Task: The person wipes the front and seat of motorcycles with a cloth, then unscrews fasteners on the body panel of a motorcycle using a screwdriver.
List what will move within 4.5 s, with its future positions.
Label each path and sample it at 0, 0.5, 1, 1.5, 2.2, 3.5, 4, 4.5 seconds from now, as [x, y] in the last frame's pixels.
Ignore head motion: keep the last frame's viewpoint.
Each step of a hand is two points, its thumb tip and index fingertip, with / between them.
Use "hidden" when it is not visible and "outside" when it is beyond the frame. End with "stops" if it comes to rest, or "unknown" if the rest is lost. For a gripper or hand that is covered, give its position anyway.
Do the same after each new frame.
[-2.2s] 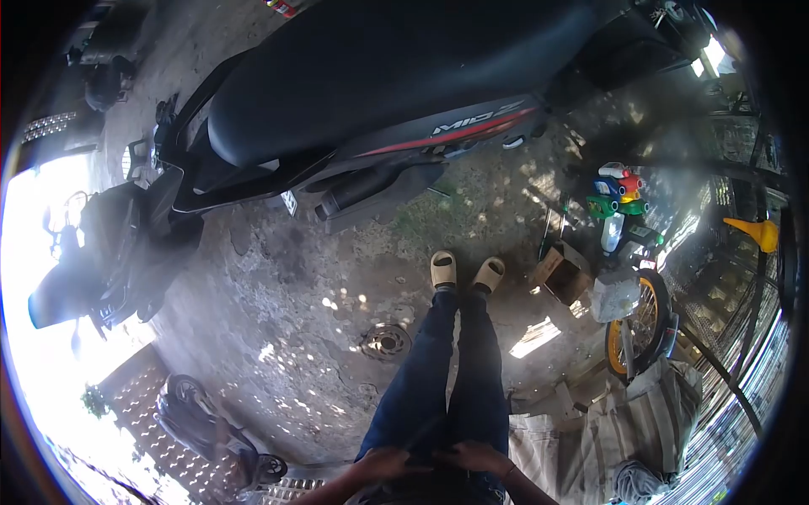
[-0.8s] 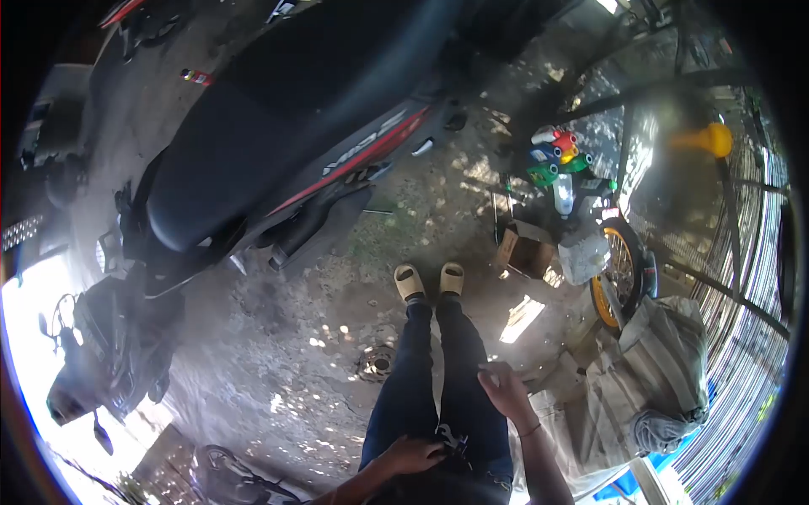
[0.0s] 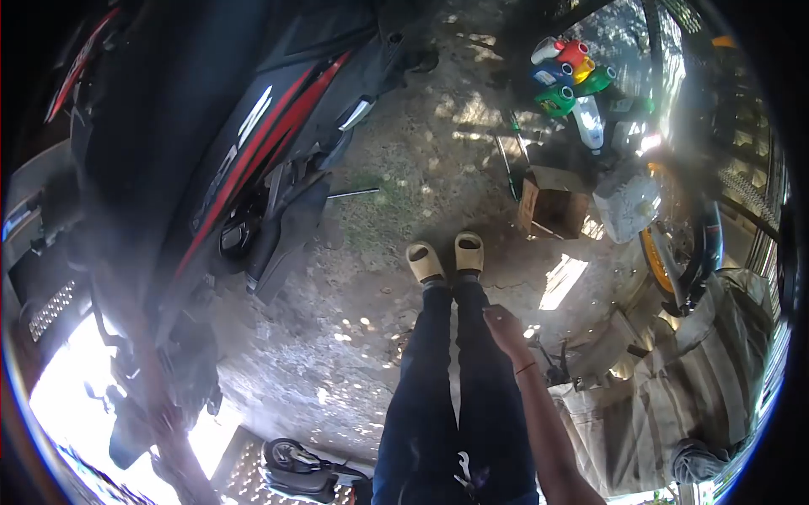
long screwdriver with green and black handle: [507, 170] [507, 170] [507, 170] [512, 167] [367, 127] [387, 148] [382, 155] [365, 169]
left hand: [79, 306]/[63, 293] [102, 302]/[85, 291] [116, 304]/[98, 296] [114, 290]/[98, 281] [114, 286]/[95, 275] [110, 295]/[96, 276] [111, 293]/[95, 274] [110, 291]/[105, 287]
right hand: [488, 313]/[489, 309] [492, 240]/[495, 234] [513, 197]/[519, 187] [516, 186]/[522, 177] [409, 150]/[410, 129] [423, 165]/[425, 144] [409, 172]/[416, 148] [387, 192]/[396, 176]

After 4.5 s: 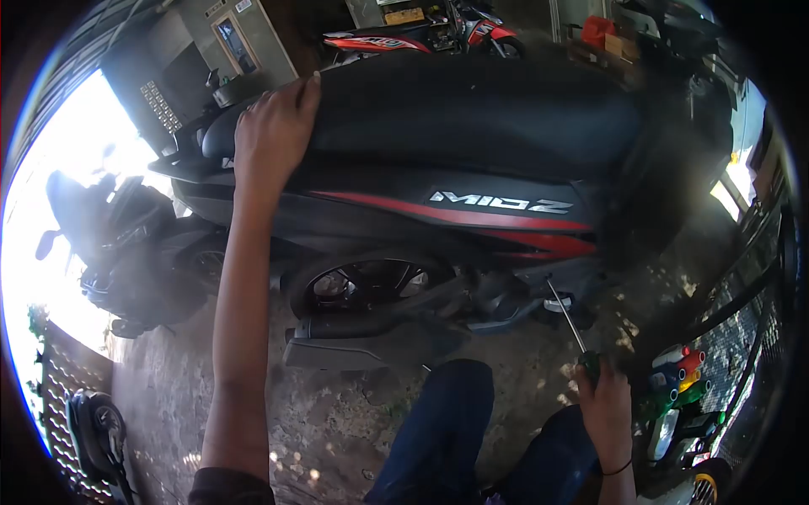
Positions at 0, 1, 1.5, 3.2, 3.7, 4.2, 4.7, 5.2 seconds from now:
long screwdriver with green and black handle: [578, 338] [579, 353] [565, 371] hidden hidden [460, 330] stops
left hand: [316, 87]/[304, 87] [294, 100]/[308, 76] [303, 89]/[299, 73] unknown
right hand: [585, 371]/[598, 363] [584, 374]/[573, 376] [558, 401]/[562, 394] unknown

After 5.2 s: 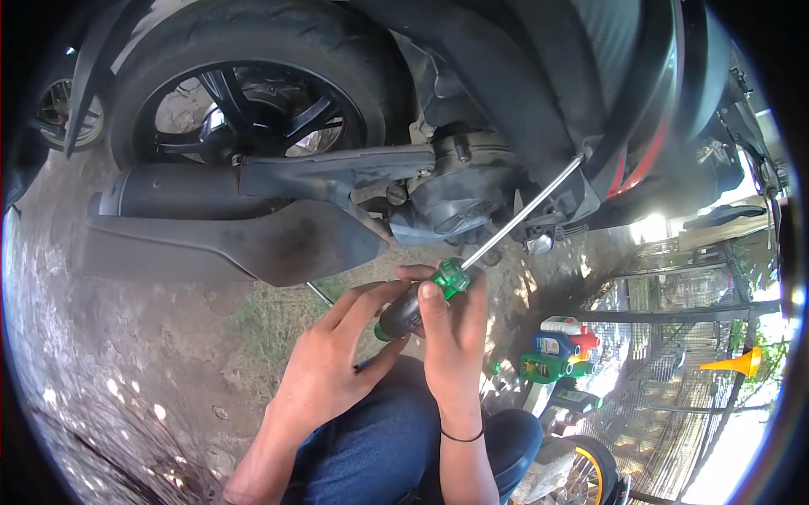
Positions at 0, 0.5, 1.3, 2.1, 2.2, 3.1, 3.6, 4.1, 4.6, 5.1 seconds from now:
long screwdriver with green and black handle: [478, 255] [469, 255] [463, 254] [458, 242] [460, 238] [438, 189] [446, 196] [442, 191] [451, 203] [457, 213]
left hand: [393, 348]/[393, 287] [387, 345]/[388, 290] [379, 344]/[380, 288] [371, 330]/[370, 270] [379, 316]/[372, 268] [349, 226]/[336, 191] [372, 247]/[364, 218] [374, 235]/[359, 204] [385, 256]/[376, 253] [383, 273]/[368, 240]
right hand: [429, 287]/[437, 278] [424, 287]/[429, 272] [422, 285]/[421, 260] [412, 275]/[413, 248] [411, 274]/[414, 244] [679, 139]/[683, 110] [681, 138]/[677, 104] [678, 143]/[672, 110] [675, 144]/[669, 116] [690, 132]/[688, 106]

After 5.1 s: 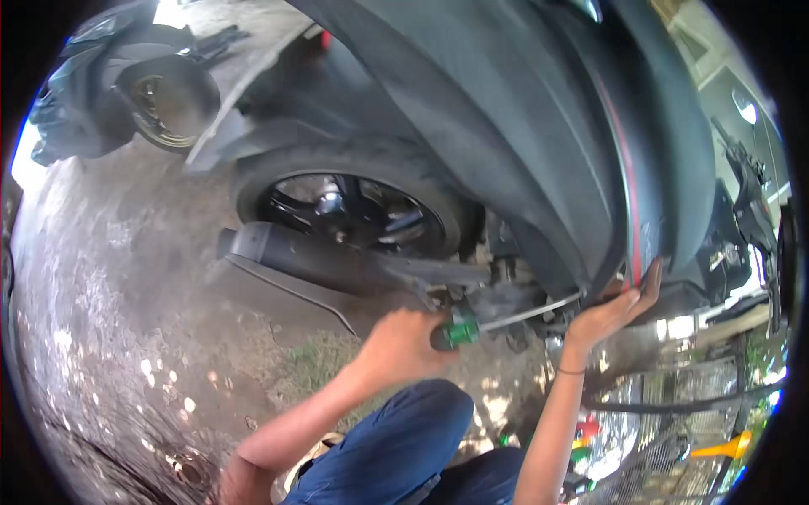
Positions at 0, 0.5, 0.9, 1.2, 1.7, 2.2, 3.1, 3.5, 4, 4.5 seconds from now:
long screwdriver with green and black handle: [498, 323] [352, 344] [319, 331] [317, 342] [259, 406] [206, 295] [180, 183] [244, 179] [250, 156] [245, 157]
left hand: [450, 350]/[444, 329] [333, 398]/[319, 383] [314, 395]/[297, 386] [319, 406]/[306, 395] [276, 461]/[264, 453] [204, 371]/[187, 353] [147, 259]/[151, 236] [213, 247]/[217, 234] [218, 219]/[223, 205] [215, 218]/[218, 207]

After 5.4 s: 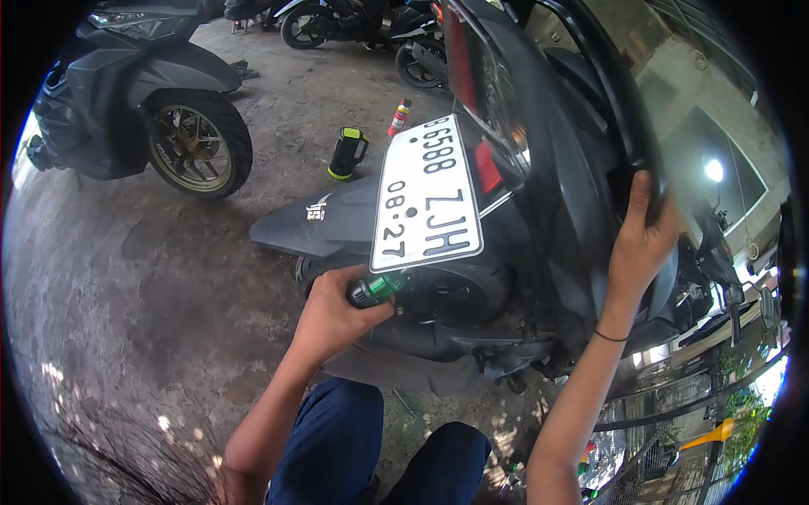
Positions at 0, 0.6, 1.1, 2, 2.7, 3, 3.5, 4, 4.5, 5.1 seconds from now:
long screwdriver with green and black handle: [422, 260] [425, 258] [427, 267] [424, 261] [424, 273] [424, 268] [425, 268] [404, 306] [374, 412] hidden
left hand: [387, 302]/[382, 290] [400, 311]/[385, 298] [399, 322]/[390, 322] [393, 306]/[376, 279] [398, 328]/[393, 322] [399, 320]/[398, 307] [392, 324]/[386, 303] [379, 361]/[373, 336] [369, 458]/[350, 452] unknown
right hand: [646, 172]/[656, 149] [646, 172]/[657, 149] [646, 173]/[658, 149] [642, 172]/[651, 159] [646, 174]/[655, 152] [645, 173]/[653, 150] [647, 174]/[657, 151] [638, 176]/[653, 170] [635, 187]/[646, 174] [672, 158]/[668, 133]

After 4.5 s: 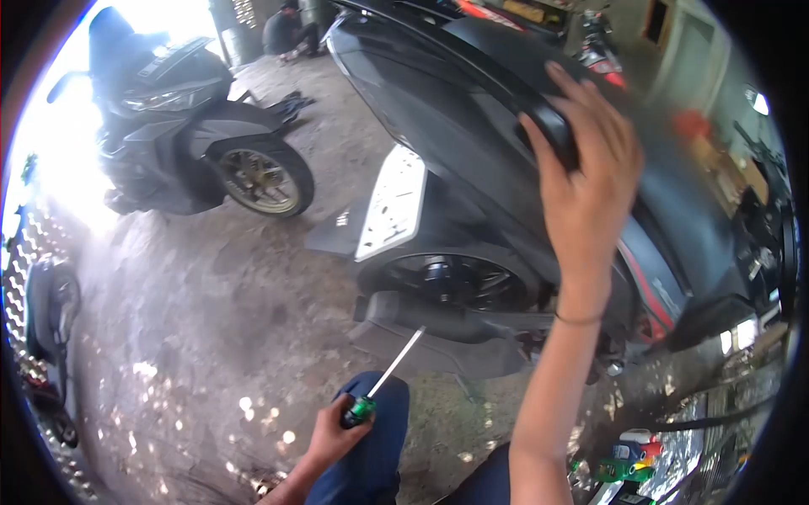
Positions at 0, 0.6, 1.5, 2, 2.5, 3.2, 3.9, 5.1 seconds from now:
long screwdriver with green and black handle: [382, 380] [148, 442] hidden hidden outside outside outside outside
left hand: [369, 418]/[357, 412] [131, 466]/[135, 450] [157, 60]/[174, 87] [311, 47]/[311, 65] outside outside outside outside
right hand: [533, 129]/[549, 107] [516, 74]/[524, 47] [405, 98]/[435, 90] [427, 20]/[468, 36] outside outside outside outside

